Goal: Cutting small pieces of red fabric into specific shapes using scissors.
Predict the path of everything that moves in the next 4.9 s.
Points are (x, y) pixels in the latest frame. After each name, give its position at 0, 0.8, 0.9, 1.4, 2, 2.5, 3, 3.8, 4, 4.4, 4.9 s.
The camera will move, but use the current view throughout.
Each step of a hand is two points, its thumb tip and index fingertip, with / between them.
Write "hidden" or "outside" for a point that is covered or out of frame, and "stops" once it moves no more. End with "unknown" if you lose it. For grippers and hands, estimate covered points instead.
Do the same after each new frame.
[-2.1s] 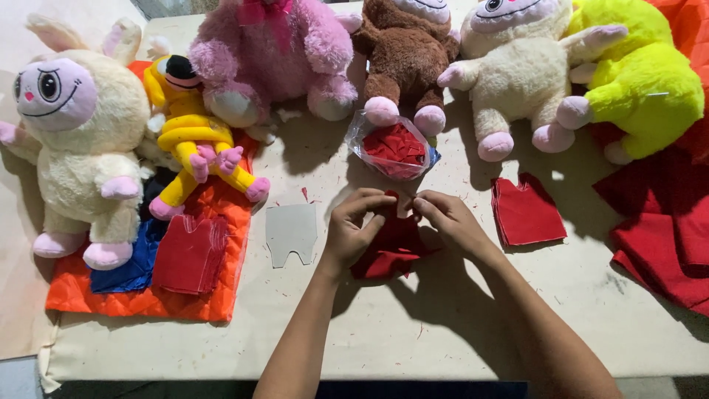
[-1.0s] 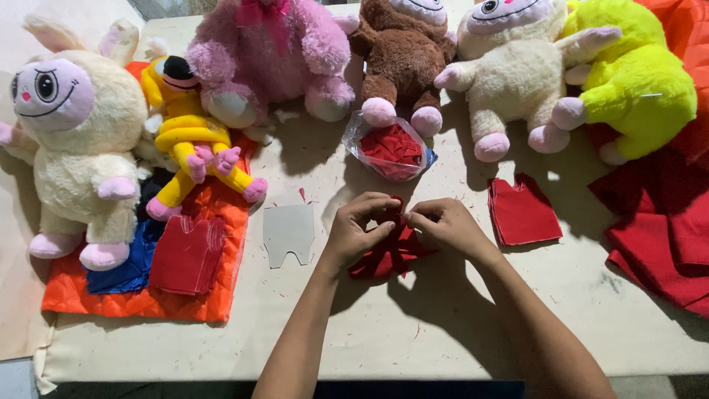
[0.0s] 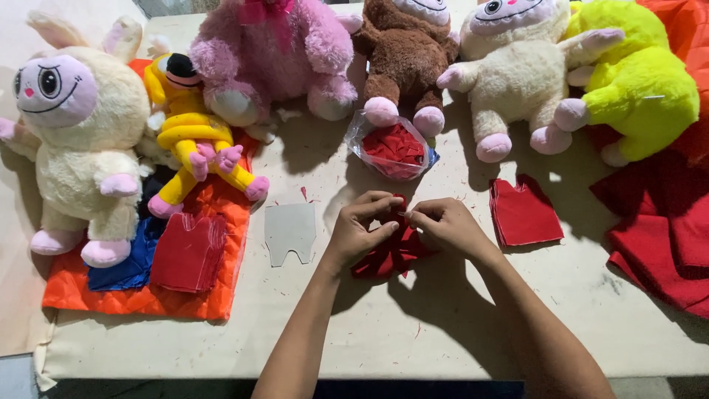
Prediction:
red fabric piece: (391, 246) (382, 245) (382, 245) (389, 245) (384, 200) (392, 210) (401, 223) (382, 194) (354, 183) (376, 192) (375, 190)
small black thread snips: (407, 215) (409, 224) (413, 221) (438, 204) (431, 188) (428, 197) (432, 195) (431, 185) (409, 211) stops
left hand: (399, 225)/(402, 198) (385, 153)/(399, 146) (382, 154)/(399, 145) (389, 219)/(385, 211) (351, 184)/(341, 153) (374, 200)/(375, 173) (375, 206)/(372, 194) (386, 205)/(379, 171) (364, 194)/(332, 151) (388, 212)/(358, 157) (388, 213)/(355, 154)
right hand: (408, 215)/(407, 226) (409, 224)/(411, 230) (413, 218)/(413, 226) (425, 211)/(424, 193) (409, 202)/(415, 207) (400, 214)/(406, 211) (407, 222)/(411, 220) (434, 176)/(418, 201) (416, 199)/(399, 213) (409, 204)/(403, 227) (410, 205)/(401, 226)

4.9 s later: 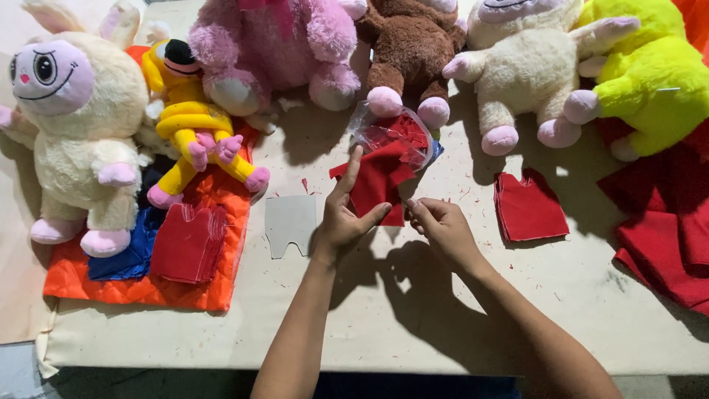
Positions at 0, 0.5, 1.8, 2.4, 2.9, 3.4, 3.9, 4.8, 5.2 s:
red fabric piece: (377, 183) (381, 185) (383, 183) (387, 187) (384, 183) (390, 191) (394, 195) stops
left hand: (390, 207)/(357, 146) (391, 212)/(361, 148) (395, 213)/(358, 148) (401, 217)/(368, 155) (400, 212)/(358, 148) (411, 222)/(378, 155) (414, 227)/(384, 158) stops
right hand: (412, 199)/(403, 220) (412, 200)/(406, 224) (414, 198)/(408, 222) (415, 198)/(412, 223) (413, 198)/(415, 226) (418, 195)/(419, 222) stops

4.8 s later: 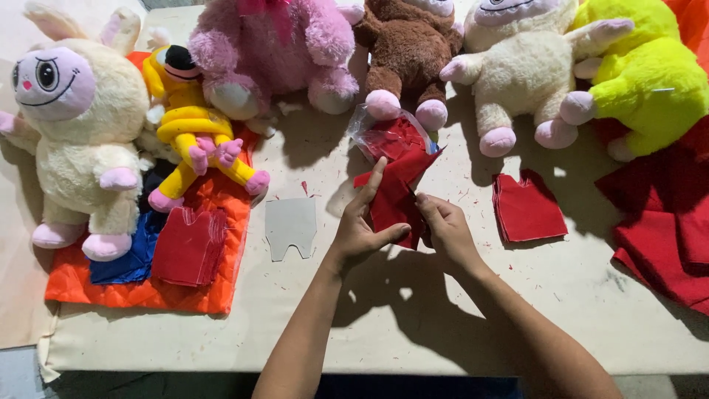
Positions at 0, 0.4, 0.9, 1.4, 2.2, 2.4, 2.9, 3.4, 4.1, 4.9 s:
red fabric piece: (397, 197) (396, 197) (374, 200) (394, 206) (411, 203) (410, 201) (403, 185) (412, 188) (409, 189) (418, 196)
small black thread snips: (415, 196) (416, 199) (411, 206) (453, 185) (451, 192) (451, 189) (437, 189) (434, 208) (419, 204) (415, 205)
left hand: (414, 231)/(383, 158) (412, 229)/(380, 157) (383, 226)/(361, 153) (375, 218)/(395, 167) (409, 205)/(382, 156) (404, 207)/(390, 172) (389, 210)/(398, 190) (399, 207)/(397, 183) (405, 211)/(398, 181) (410, 219)/(404, 185)
right hand: (421, 194)/(419, 224) (418, 195)/(420, 222) (415, 195)/(411, 215) (427, 192)/(430, 199) (425, 192)/(424, 202) (428, 193)/(424, 203) (443, 178)/(435, 206) (436, 214)/(440, 235) (420, 209)/(426, 226) (414, 207)/(431, 230)

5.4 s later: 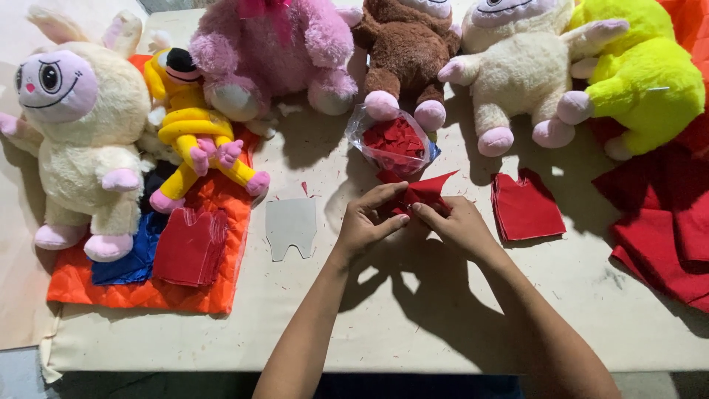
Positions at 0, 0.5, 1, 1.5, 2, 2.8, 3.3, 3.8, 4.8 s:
red fabric piece: (417, 193) (411, 192) (421, 194) (421, 194) (405, 176) (406, 177) (398, 197) stops
small black thread snips: (412, 206) (425, 204) (413, 240) (439, 228) (452, 183) (453, 180) (442, 187) (446, 184) (437, 186)
left hand: (409, 219)/(405, 182) (403, 218)/(399, 181) (386, 161)/(387, 145) (406, 186)/(398, 184) (383, 181)/(387, 176) (338, 164)/(358, 160) (311, 174)/(341, 212) (364, 176)/(368, 171) (393, 216)/(404, 204)
right hand: (408, 206)/(426, 228) (419, 209)/(435, 231) (425, 240)/(429, 252) (442, 241)/(447, 242) (445, 198)/(444, 188) (424, 194)/(439, 199) (416, 204)/(425, 201) (421, 197)/(423, 200) (413, 199)/(422, 206)

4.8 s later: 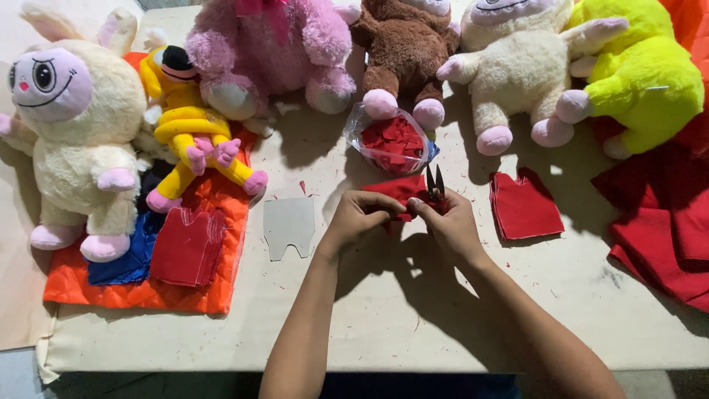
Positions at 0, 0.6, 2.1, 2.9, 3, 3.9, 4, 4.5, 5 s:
red fabric piece: (397, 195) (395, 190) (396, 199) (387, 197) (384, 198) (377, 182) (378, 180) (387, 219) (390, 235)
small black thread snips: (435, 186) (431, 204) (417, 211) (418, 202) (414, 202) (425, 172) (426, 176) (432, 188) (431, 185)
left hand: (391, 216)/(402, 204) (391, 201)/(390, 183) (407, 223)/(406, 187) (405, 223)/(402, 176) (406, 224)/(402, 176) (379, 189)/(372, 167) (385, 193)/(376, 165) (307, 173)/(359, 151) (397, 214)/(384, 197)
right hand: (412, 200)/(420, 206) (441, 195)/(440, 221) (417, 217)/(419, 229) (418, 210)/(419, 220) (406, 213)/(412, 222) (406, 171)/(406, 174) (410, 185)/(412, 188) (418, 214)/(419, 212) (412, 201)/(414, 202)

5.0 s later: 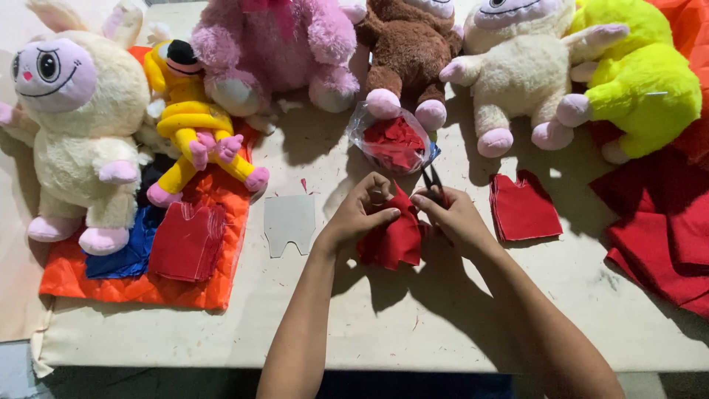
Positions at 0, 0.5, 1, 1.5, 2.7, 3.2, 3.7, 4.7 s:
red fabric piece: (392, 233) (395, 232) (402, 237) stops
small black thread snips: (433, 184) (423, 196) (419, 209) (420, 209) (416, 204) (424, 208) stops
left hand: (398, 212)/(386, 195) (399, 211)/(407, 192) (410, 223)/(415, 191) (408, 221)/(412, 197) (410, 223)/(413, 195) (410, 223)/(413, 191) (398, 214)/(410, 194) (389, 196)/(397, 203)
right hand: (414, 199)/(415, 201) (432, 193)/(429, 213) (428, 208)/(425, 220) (427, 209)/(423, 220) (421, 207)/(425, 224) (430, 207)/(430, 224) stops

